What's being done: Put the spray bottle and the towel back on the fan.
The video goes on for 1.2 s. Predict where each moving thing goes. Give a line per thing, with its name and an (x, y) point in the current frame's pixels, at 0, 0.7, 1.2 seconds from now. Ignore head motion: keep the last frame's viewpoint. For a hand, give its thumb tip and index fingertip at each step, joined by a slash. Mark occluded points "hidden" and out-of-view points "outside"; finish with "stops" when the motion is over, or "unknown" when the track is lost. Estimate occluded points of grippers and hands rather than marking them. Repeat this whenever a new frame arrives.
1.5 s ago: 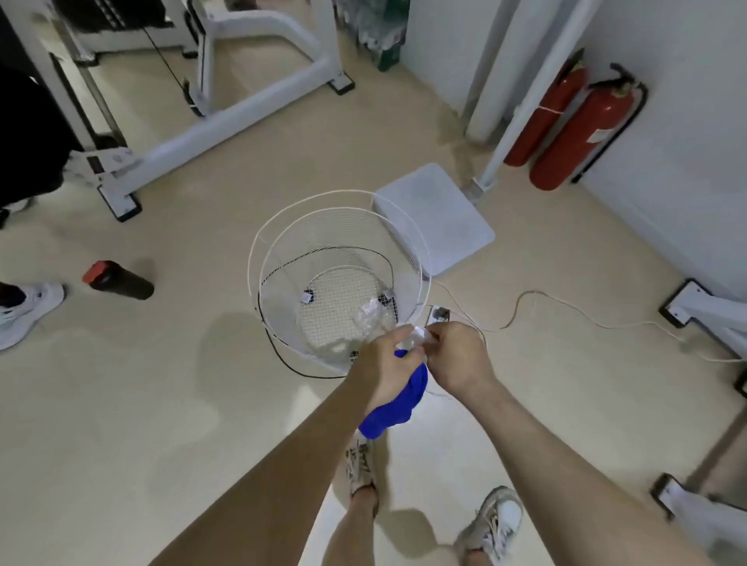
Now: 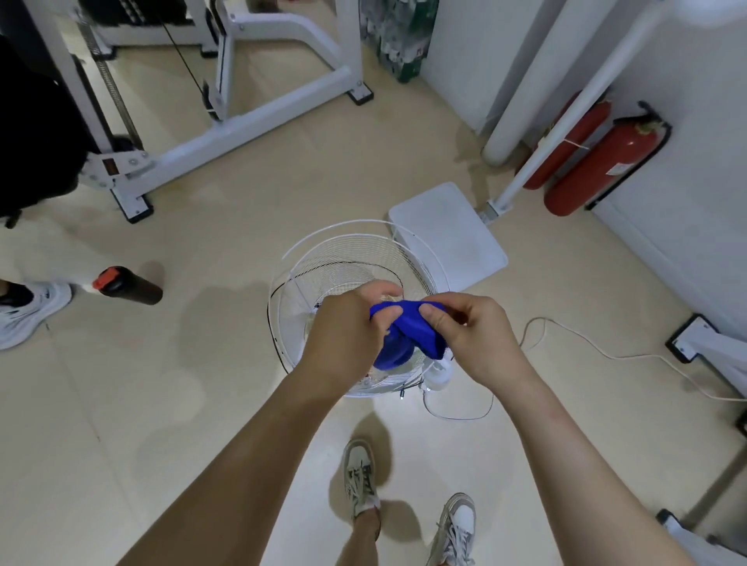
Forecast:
blue towel: (407, 330) (391, 310) (388, 276)
left hand: (393, 305)/(405, 299) (363, 275)/(353, 286) (319, 255)/(331, 258)
right hand: (425, 307)/(413, 310) (432, 318)/(439, 322) (442, 275)/(445, 271)

